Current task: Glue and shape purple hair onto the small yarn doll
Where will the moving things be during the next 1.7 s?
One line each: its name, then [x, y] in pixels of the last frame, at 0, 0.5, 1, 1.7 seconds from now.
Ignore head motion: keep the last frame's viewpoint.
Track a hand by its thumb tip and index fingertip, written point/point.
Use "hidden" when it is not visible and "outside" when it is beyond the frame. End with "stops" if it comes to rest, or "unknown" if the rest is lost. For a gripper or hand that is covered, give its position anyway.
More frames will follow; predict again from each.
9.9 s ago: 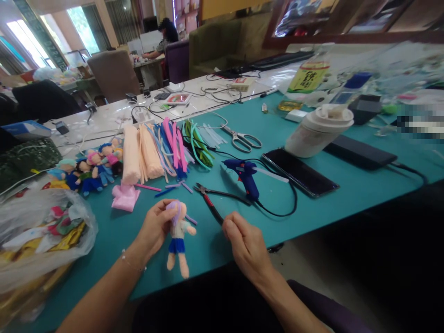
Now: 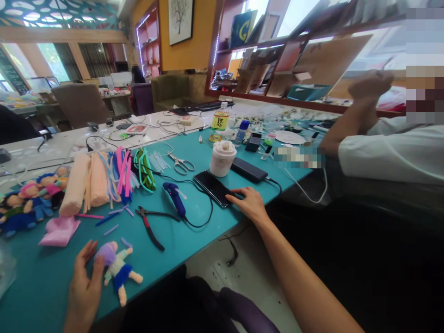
right hand: [230, 193]/[232, 188] [230, 194]/[233, 189] [229, 193]/[231, 189] [224, 206]/[228, 185]

